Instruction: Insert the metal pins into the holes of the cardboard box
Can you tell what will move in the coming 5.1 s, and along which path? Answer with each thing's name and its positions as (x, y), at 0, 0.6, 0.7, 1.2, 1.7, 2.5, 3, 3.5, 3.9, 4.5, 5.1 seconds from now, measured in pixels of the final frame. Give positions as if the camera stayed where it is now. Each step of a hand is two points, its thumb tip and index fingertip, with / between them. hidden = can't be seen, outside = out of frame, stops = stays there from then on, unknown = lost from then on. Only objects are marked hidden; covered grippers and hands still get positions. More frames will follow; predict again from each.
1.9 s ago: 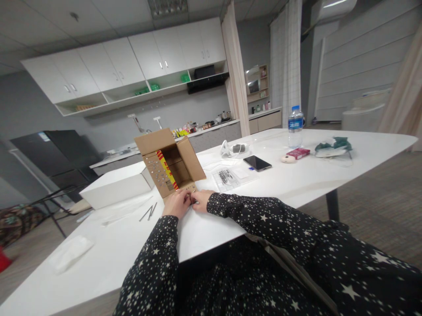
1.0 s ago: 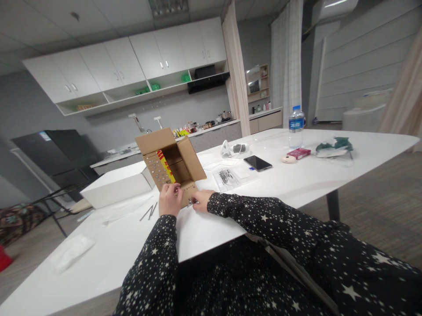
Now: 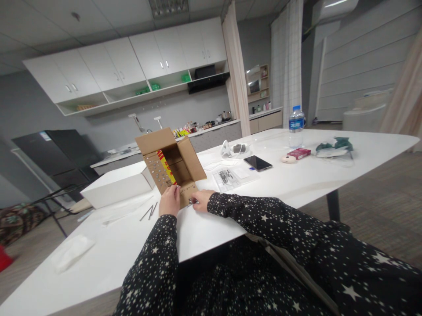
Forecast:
metal pin: (176, 190) (174, 189) (173, 189) (169, 192) (168, 193) (170, 194) (172, 194) (175, 193) (174, 193) (174, 194) hidden
left hand: (179, 188)/(180, 189) (177, 190)/(177, 190) (176, 189)/(176, 192) (172, 191)/(170, 196) (171, 192)/(170, 198) (172, 195)/(173, 194) (172, 196)/(174, 194) (173, 195)/(176, 192) (176, 194)/(174, 195) (175, 195)/(176, 195) (172, 195)/(169, 197)

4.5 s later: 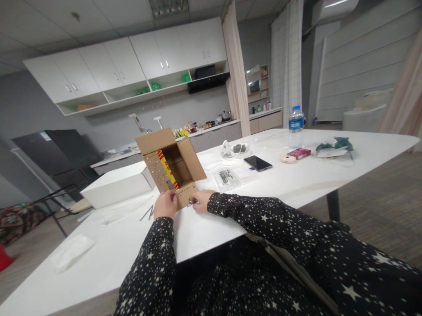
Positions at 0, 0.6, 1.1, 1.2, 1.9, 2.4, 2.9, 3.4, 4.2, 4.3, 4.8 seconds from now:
left hand: (175, 196)/(175, 195) (172, 195)/(169, 197) (170, 197)/(168, 197) (172, 196)/(169, 196) (188, 201)/(191, 200) (189, 202)/(191, 201) (188, 199)/(188, 200) (185, 194)/(183, 193) (183, 196)/(184, 192) (184, 197)/(185, 193) (185, 197)/(186, 195)

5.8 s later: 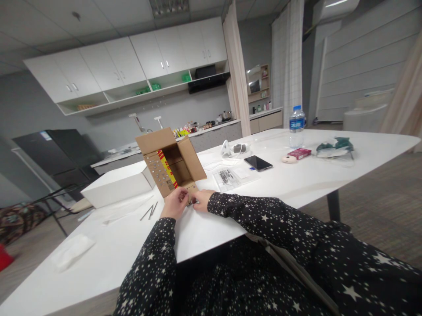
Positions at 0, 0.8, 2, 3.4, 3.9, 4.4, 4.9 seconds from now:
metal pin: (187, 195) (188, 198) (178, 192) (174, 191) stops
left hand: (188, 196)/(188, 195) (190, 198)/(191, 200) (180, 192)/(181, 193) (176, 193)/(177, 193) (174, 196)/(175, 193) stops

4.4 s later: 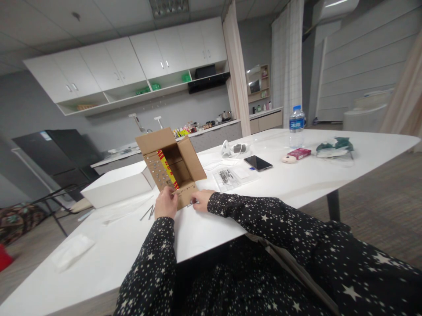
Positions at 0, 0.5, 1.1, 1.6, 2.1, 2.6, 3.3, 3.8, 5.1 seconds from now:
left hand: (176, 194)/(174, 192) (176, 193)/(173, 194) (177, 193)/(176, 195) (183, 198)/(185, 197) (188, 201)/(192, 200) (189, 201)/(192, 200) (189, 202)/(192, 202) (190, 203)/(190, 204) (186, 197)/(185, 195)

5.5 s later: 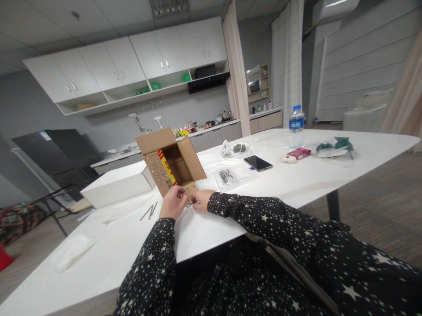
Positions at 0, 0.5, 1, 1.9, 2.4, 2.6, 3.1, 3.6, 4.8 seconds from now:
metal pin: (184, 192) (185, 193) (187, 196) (188, 196) (188, 197) (188, 197) (178, 188) (177, 191) (174, 192)
left hand: (184, 195)/(184, 193) (186, 197)/(186, 195) (188, 198)/(188, 195) (190, 197)/(187, 197) (190, 198)/(188, 200) (190, 196)/(190, 200) (181, 188)/(181, 188) (180, 190)/(180, 192) (177, 192)/(177, 193)

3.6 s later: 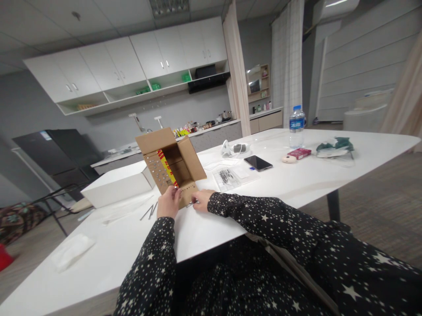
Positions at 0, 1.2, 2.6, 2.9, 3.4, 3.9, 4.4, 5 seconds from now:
left hand: (180, 190)/(180, 192) (177, 191)/(177, 193) (179, 191)/(179, 193) (179, 191)/(178, 192) (178, 191)/(178, 193) (178, 192)/(179, 193) (178, 193)/(178, 191) (189, 201)/(192, 201)

